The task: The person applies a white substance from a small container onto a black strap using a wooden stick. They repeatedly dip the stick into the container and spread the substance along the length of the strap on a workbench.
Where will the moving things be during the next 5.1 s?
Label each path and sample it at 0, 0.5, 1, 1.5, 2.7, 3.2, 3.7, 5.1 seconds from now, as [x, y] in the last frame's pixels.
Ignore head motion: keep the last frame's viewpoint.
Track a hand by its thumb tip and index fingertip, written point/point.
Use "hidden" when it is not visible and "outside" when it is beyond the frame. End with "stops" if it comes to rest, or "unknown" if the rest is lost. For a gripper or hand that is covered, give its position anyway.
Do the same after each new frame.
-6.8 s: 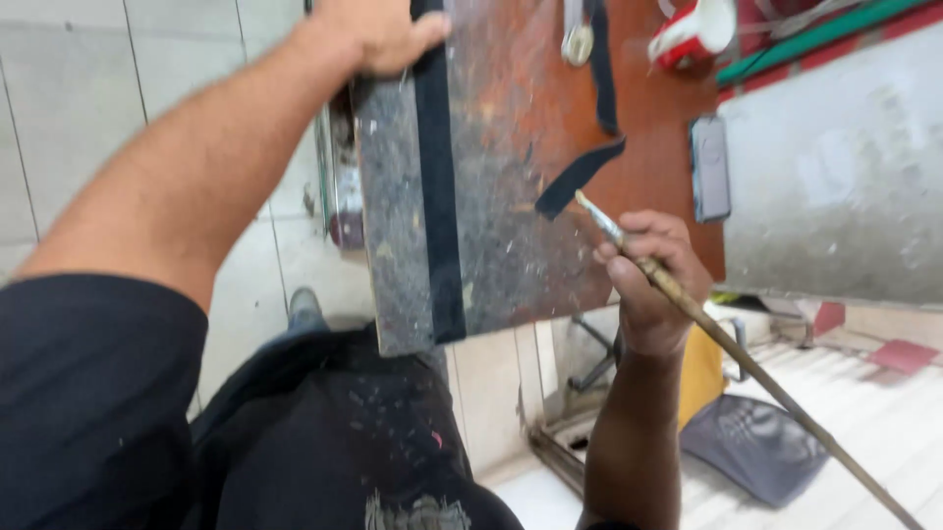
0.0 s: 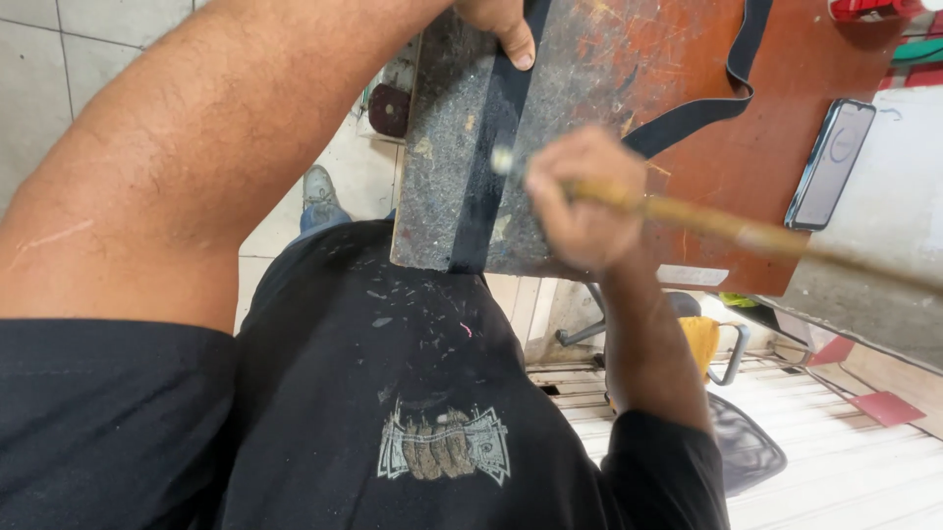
long wooden-handled brush: [722, 225] [716, 200] [940, 176] outside outside outside outside [754, 39]
right hand: [526, 176]/[540, 196] [511, 226]/[531, 253] [686, 100]/[686, 141] outside outside outside/[600, 1] outside [549, 105]/[558, 109]

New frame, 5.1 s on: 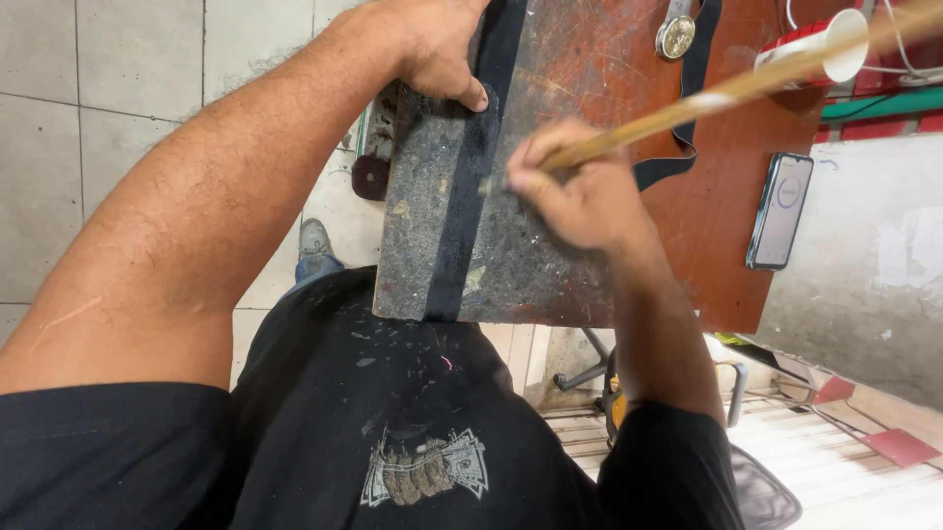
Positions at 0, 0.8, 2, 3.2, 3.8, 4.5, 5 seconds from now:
long wooden-handled brush: [685, 110] [611, 242] [656, 100] outside outside outside outside
left hand: [484, 111]/[491, 9] [484, 112]/[486, 9] [481, 151]/outside [481, 154]/outside [471, 156]/outside [491, 115]/outside [489, 122]/outside
right hand: [517, 168]/[525, 171] [497, 186]/[488, 192] [514, 45]/[520, 58] outside outside [551, 3]/outside [524, 32]/[528, 36]

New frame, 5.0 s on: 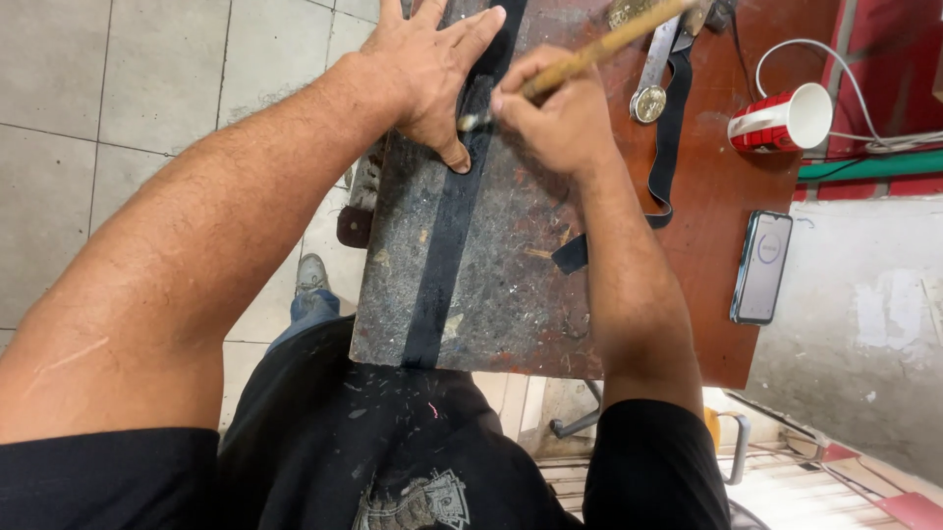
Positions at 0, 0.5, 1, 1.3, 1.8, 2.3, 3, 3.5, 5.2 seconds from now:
long wooden-handled brush: [619, 40] [645, 72] [676, 187] [684, 106] [707, 84] [664, 98] [652, 97] [662, 218] [668, 194]
left hand: [469, 176]/[499, 10] [468, 180]/[496, 13] [467, 185]/[499, 17] [467, 183]/[493, 15] [470, 186]/[492, 15] [466, 187]/[493, 20] [457, 198]/[492, 21] [471, 126]/[474, 59] unknown
right hand: [501, 98]/[504, 102] [503, 135]/[506, 145] [503, 160]/[501, 184] [515, 106]/[515, 115] [530, 88]/[534, 99] [525, 65]/[530, 74] [482, 120]/[493, 134] [470, 261]/[471, 277] [509, 252]/[519, 267]

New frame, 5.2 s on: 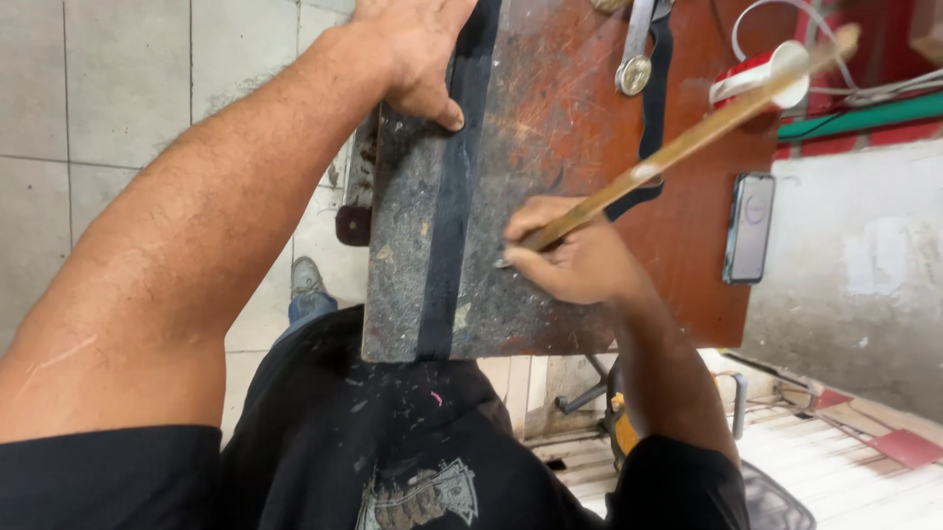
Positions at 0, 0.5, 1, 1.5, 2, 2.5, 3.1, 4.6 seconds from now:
long wooden-handled brush: [660, 162] outside outside [841, 21] outside outside outside outside
right hand: [508, 234]/[518, 248] outside outside outside [513, 8]/[523, 7] [495, 3]/[504, 10] [505, 13]/[517, 26] [486, 41]/[495, 51]

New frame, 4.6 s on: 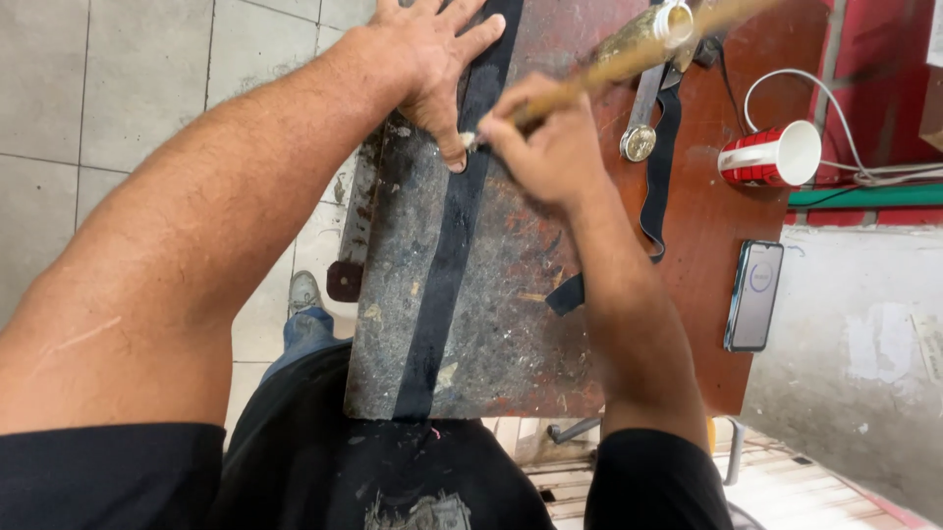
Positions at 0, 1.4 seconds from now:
long wooden-handled brush: [626, 65] [661, 110]
right hand: [487, 113]/[496, 122] [506, 170]/[513, 187]

